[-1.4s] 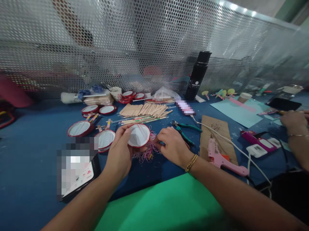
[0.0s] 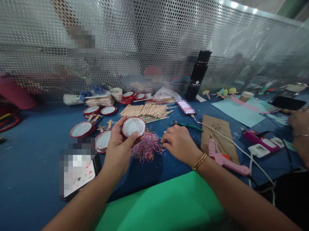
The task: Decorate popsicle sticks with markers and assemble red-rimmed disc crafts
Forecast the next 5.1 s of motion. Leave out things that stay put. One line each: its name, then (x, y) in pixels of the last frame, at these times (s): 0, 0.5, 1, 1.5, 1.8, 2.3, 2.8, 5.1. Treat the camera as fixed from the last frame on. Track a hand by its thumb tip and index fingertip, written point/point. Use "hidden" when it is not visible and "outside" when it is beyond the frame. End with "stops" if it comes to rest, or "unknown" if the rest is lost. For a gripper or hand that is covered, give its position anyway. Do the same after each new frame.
red-rimmed white disc stack: (134, 128) (129, 128) (118, 126) (121, 127) (122, 127) (124, 126) (127, 127) (138, 127)
left hand: (141, 131)/(129, 117) (137, 129)/(126, 117) (125, 124)/(113, 115) (126, 125)/(116, 116) (126, 126)/(117, 116) (129, 127)/(119, 116) (132, 131)/(122, 115) (146, 135)/(146, 139)
right hand: (163, 144)/(163, 145) (162, 147)/(164, 148) (147, 158)/(142, 142) (158, 139)/(148, 135) (157, 144)/(149, 141) (152, 148)/(149, 148) (150, 144)/(152, 146) (150, 154)/(139, 150)

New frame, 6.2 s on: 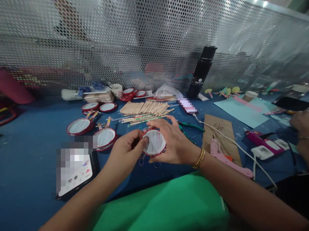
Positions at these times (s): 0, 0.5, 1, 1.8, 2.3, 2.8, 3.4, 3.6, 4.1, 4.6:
red-rimmed white disc stack: (154, 142) (156, 142) (156, 145) (154, 141) (151, 137) (152, 133) (136, 121) stops
yellow rubber band: (149, 142) (153, 144) (152, 147) (152, 142) (152, 137) hidden hidden hidden hidden hidden
left hand: (150, 138)/(147, 145) (156, 143)/(152, 140) (154, 144)/(152, 142) (153, 141)/(150, 140) (152, 137)/(147, 136) (154, 141)/(150, 123) (139, 127)/(130, 111) (140, 127)/(132, 110) (137, 127)/(128, 111) (138, 127)/(128, 111)
right hand: (148, 166)/(146, 126) (149, 174)/(148, 128) (151, 179)/(147, 132) (150, 158)/(149, 130) (158, 125)/(155, 127) (159, 125)/(154, 123) (153, 141)/(152, 142) (153, 146)/(151, 146) (154, 143)/(154, 143) (149, 147)/(150, 148)

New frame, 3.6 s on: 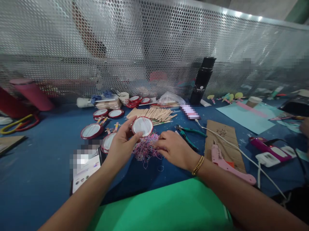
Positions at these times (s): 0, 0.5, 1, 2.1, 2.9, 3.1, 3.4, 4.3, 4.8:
red-rimmed white disc stack: (142, 127) (140, 126) (141, 127) (141, 129) (144, 131) (147, 132) (151, 132) (143, 131) (149, 131)
pink rubber band: hidden hidden hidden hidden (155, 143) (156, 138) (155, 138) (149, 141) (148, 145)
left hand: (146, 132)/(138, 116) (143, 131)/(135, 117) (143, 131)/(135, 117) (145, 132)/(139, 119) (147, 134)/(147, 132) (152, 137)/(150, 135) (156, 141)/(155, 138) (144, 136)/(144, 140) (150, 138)/(151, 143)
right hand: (157, 149)/(156, 150) (158, 147)/(158, 147) (153, 151)/(154, 152) (158, 150)/(159, 152) (156, 144)/(156, 145) (157, 140)/(158, 137) (157, 141)/(157, 136) (157, 145)/(156, 145) (156, 146)/(147, 141)

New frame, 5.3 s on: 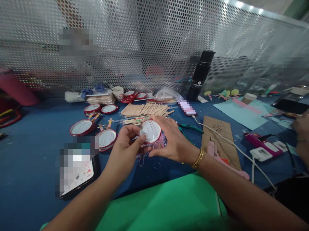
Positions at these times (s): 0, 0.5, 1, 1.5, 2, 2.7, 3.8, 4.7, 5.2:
red-rimmed white disc stack: (150, 132) (155, 140) (157, 144) (158, 144) (159, 146) (158, 145) (149, 135) (147, 146) (148, 150)
pink rubber band: (149, 136) (150, 142) (152, 146) (156, 145) (157, 146) (158, 144) hidden hidden hidden
left hand: (149, 134)/(139, 131) (149, 136)/(148, 134) (154, 141)/(150, 141) (155, 141)/(150, 142) (155, 142)/(150, 144) (153, 140)/(148, 143) (146, 132)/(143, 133) (141, 131)/(145, 134) (143, 131)/(146, 138)
right hand: (147, 155)/(149, 117) (148, 163)/(151, 129) (149, 174)/(149, 133) (155, 184)/(149, 133) (155, 189)/(148, 135) (151, 180)/(147, 134) (156, 130)/(150, 122) (153, 137)/(149, 133) (153, 137)/(150, 137)

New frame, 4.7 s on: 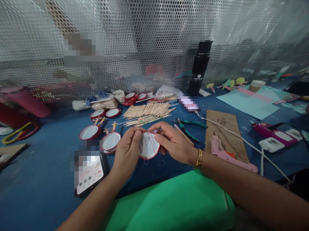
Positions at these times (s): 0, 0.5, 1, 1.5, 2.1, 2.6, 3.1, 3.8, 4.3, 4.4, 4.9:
red-rimmed white disc stack: (148, 146) (150, 149) (150, 149) (152, 140) (156, 139) (156, 140) (156, 140) (154, 142) (153, 141) (152, 139) (150, 135)
left hand: (142, 131)/(146, 134) (143, 132)/(148, 137) (142, 133)/(147, 138) (143, 132)/(148, 128) (163, 154)/(149, 131) (163, 156)/(147, 133) (162, 153)/(151, 131) (158, 152)/(153, 133) (160, 150)/(150, 128) (158, 143)/(149, 126) (155, 134)/(152, 129)
right hand: (153, 137)/(149, 133) (154, 136)/(151, 137) (154, 136)/(152, 137) (159, 130)/(155, 128) (161, 127)/(156, 128) (162, 127)/(157, 129) (162, 126)/(157, 128) (160, 129)/(156, 131) (160, 128)/(155, 128) (159, 127)/(154, 125) (183, 87)/(174, 91)

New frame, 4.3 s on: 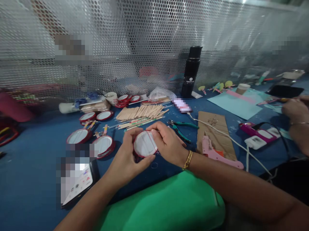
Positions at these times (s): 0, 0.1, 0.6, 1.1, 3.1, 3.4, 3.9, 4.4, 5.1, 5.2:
red-rimmed white disc stack: (145, 144) (145, 142) (143, 139) (141, 137) (141, 138) (145, 139) (146, 142) (148, 134) (121, 136) (121, 136)
pink hot glue gun: (213, 154) (213, 154) (213, 154) (215, 153) (212, 136) (212, 136) (212, 136) (212, 136) hidden hidden
left hand: (152, 153)/(142, 131) (150, 146)/(142, 129) (147, 137)/(144, 132) (141, 134)/(140, 130) (141, 135)/(141, 130) (154, 148)/(143, 130) (152, 152)/(146, 131) (124, 134)/(125, 121) (157, 161)/(160, 150) (165, 166)/(167, 159)
right hand: (152, 131)/(147, 131) (151, 130)/(146, 128) (175, 90)/(166, 94) (215, 154)/(218, 147) unknown

